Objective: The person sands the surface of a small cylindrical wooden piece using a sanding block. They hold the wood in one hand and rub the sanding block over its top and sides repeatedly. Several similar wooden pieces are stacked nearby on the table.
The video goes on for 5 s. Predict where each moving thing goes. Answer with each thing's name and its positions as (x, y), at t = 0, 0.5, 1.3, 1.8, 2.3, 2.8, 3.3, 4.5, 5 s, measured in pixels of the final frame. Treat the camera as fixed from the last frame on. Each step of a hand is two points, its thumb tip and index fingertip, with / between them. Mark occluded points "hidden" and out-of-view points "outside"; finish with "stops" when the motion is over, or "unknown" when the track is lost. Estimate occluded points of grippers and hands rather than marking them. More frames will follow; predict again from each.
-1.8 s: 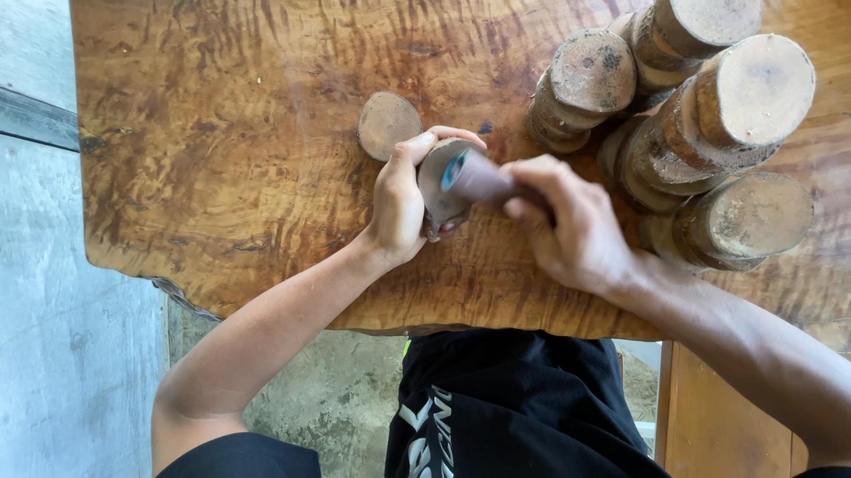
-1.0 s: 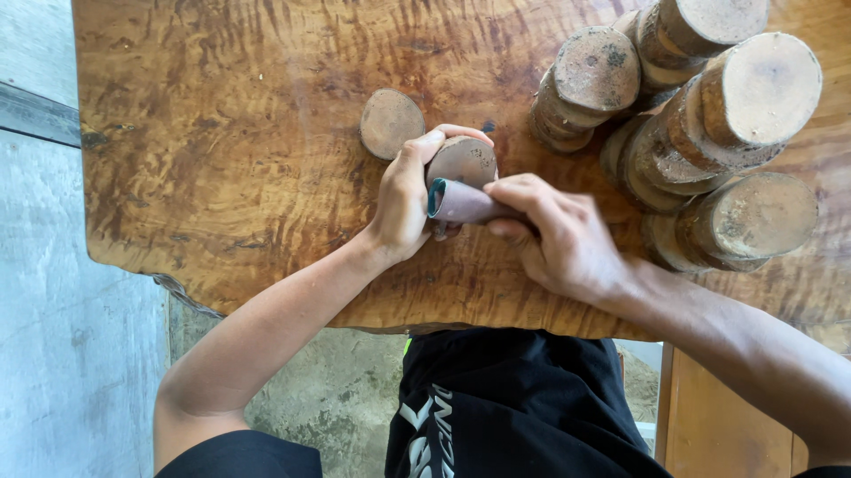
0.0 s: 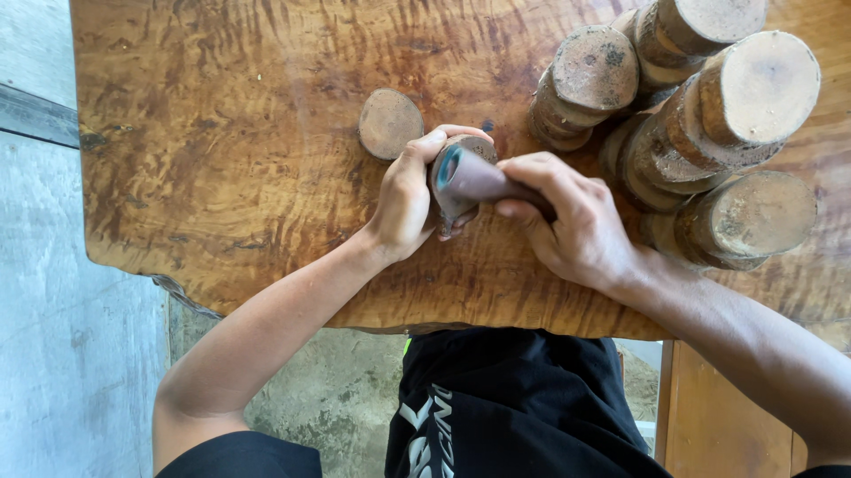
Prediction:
round wooden slice with a small branch stub: (463, 174) (463, 177) (461, 176) (456, 171) (450, 169) (453, 171) (451, 171) (452, 161) (446, 166)
rolled purple sandpaper with teal backing: (489, 183) (492, 184) (498, 173) (486, 208) (489, 214) (506, 199) (540, 158) (533, 158) (518, 169)
left hand: (437, 134)/(488, 134) (442, 137)/(492, 136) (438, 133)/(489, 134) (436, 130)/(488, 132) (427, 126)/(480, 127) (427, 130)/(481, 130) (428, 124)/(486, 126) (446, 124)/(483, 122) (416, 122)/(466, 133)
right hand: (497, 202)/(503, 166) (507, 191)/(495, 163) (515, 190)/(508, 161) (508, 203)/(499, 177) (501, 212)/(495, 186) (529, 210)/(521, 181) (563, 176)/(562, 142) (540, 182)/(557, 140) (519, 199)/(528, 161)

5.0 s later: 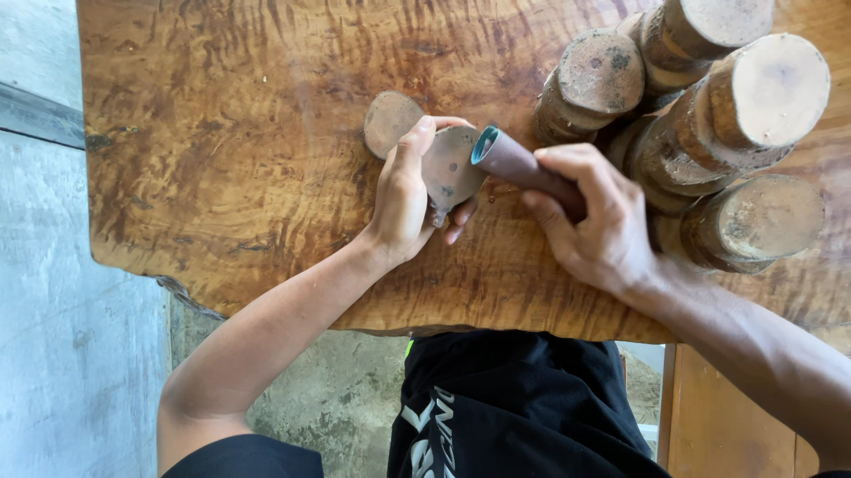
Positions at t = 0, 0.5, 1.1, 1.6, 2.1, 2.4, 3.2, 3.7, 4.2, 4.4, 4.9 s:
rolled purple sandpaper with teal backing: (525, 170) (495, 217) (518, 185) (497, 206) (518, 173) (513, 186) (525, 154) (499, 207) (494, 210) (508, 190) (516, 160)
right hand: (526, 200)/(536, 163) (506, 231)/(510, 198) (523, 203)/(543, 163) (511, 227)/(498, 195) (525, 204)/(516, 167) (523, 210)/(512, 178) (529, 183)/(528, 149) (515, 237)/(504, 207) (511, 231)/(497, 198) (517, 210)/(509, 169) (539, 175)/(528, 135)

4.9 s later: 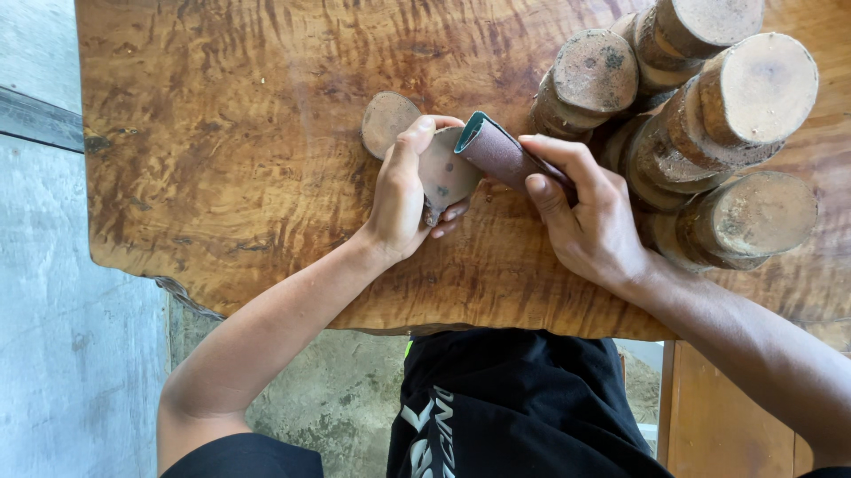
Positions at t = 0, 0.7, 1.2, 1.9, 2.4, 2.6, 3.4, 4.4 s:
rolled purple sandpaper with teal backing: (512, 159) (504, 156) (506, 150) (481, 185) (504, 151) (484, 195) (491, 175) (512, 153)
right hand: (534, 174)/(524, 135) (528, 171)/(512, 141) (544, 158)/(528, 136) (516, 187)/(509, 147) (523, 172)/(515, 137) (527, 178)/(519, 143) (515, 192)/(506, 161) (534, 178)/(518, 156)

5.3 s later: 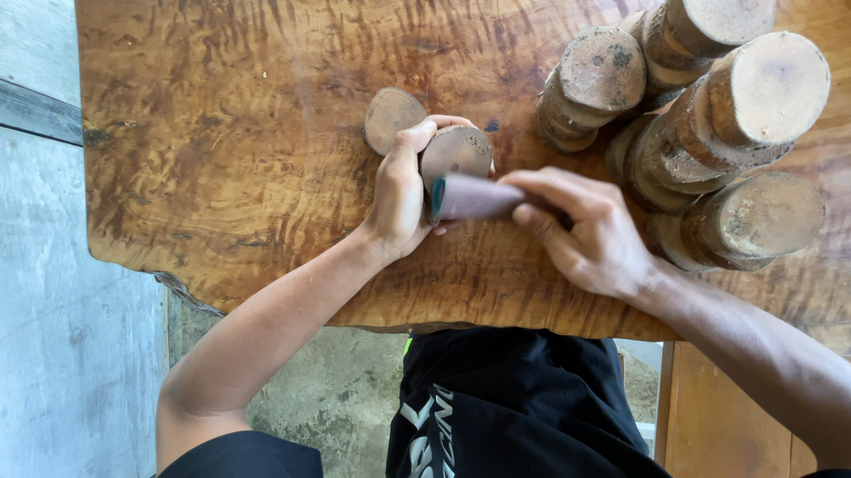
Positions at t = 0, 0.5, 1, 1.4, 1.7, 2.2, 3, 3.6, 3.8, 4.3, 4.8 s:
rolled purple sandpaper with teal backing: (492, 199) (512, 161) (488, 204) (486, 210) (486, 210) (511, 164) (497, 188) (525, 159) (526, 159) (519, 168) (510, 175)
right hand: (516, 199)/(500, 176) (528, 185)/(520, 153) (511, 203)/(498, 178) (514, 202)/(502, 175) (511, 206)/(496, 184) (532, 186)/(518, 160) (524, 191)/(511, 164) (551, 171)/(539, 146) (548, 177)/(533, 154) (546, 186)/(529, 164) (531, 202)/(522, 170)

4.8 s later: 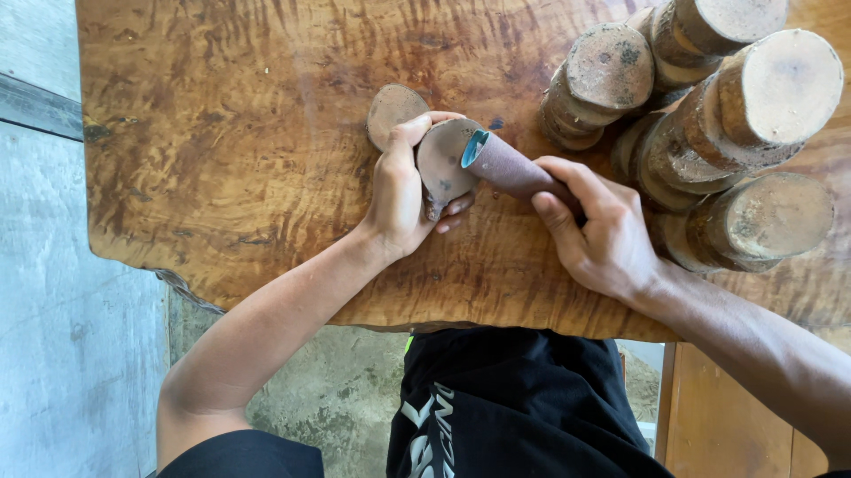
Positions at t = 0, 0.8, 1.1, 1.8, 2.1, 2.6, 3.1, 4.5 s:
rolled purple sandpaper with teal backing: (517, 174) (514, 184) (515, 179) (509, 189) (513, 178) (497, 207) (514, 190) (497, 225)
right hand: (538, 201)/(529, 168) (536, 205)/(523, 174) (536, 205)/(525, 174) (530, 210)/(518, 180) (536, 202)/(524, 173) (525, 216)/(510, 191) (540, 209)/(527, 179) (517, 231)/(510, 205)

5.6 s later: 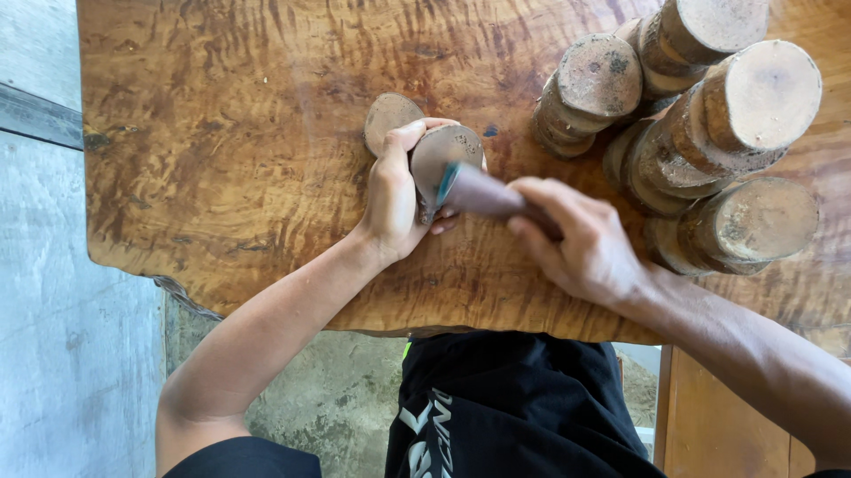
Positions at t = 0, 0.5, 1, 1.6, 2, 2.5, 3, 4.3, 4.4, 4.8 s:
rolled purple sandpaper with teal backing: (495, 199) (482, 202) (488, 180) (475, 196) (484, 175) (498, 162) (482, 186) (479, 209) (494, 186) (510, 177)
left hand: (420, 125)/(459, 125) (422, 121)/(465, 121) (421, 125)/(463, 127) (423, 128)/(463, 128) (429, 129)/(469, 130) (434, 132)/(477, 137) (429, 129)/(471, 134) stops
right hand: (513, 220)/(510, 188) (496, 221)/(501, 182) (500, 209)/(504, 169) (490, 215)/(492, 178) (494, 204)/(501, 173) (495, 199)/(509, 169) (495, 213)/(500, 186) (499, 229)/(500, 203) (502, 220)/(505, 194) (516, 218)/(520, 191)

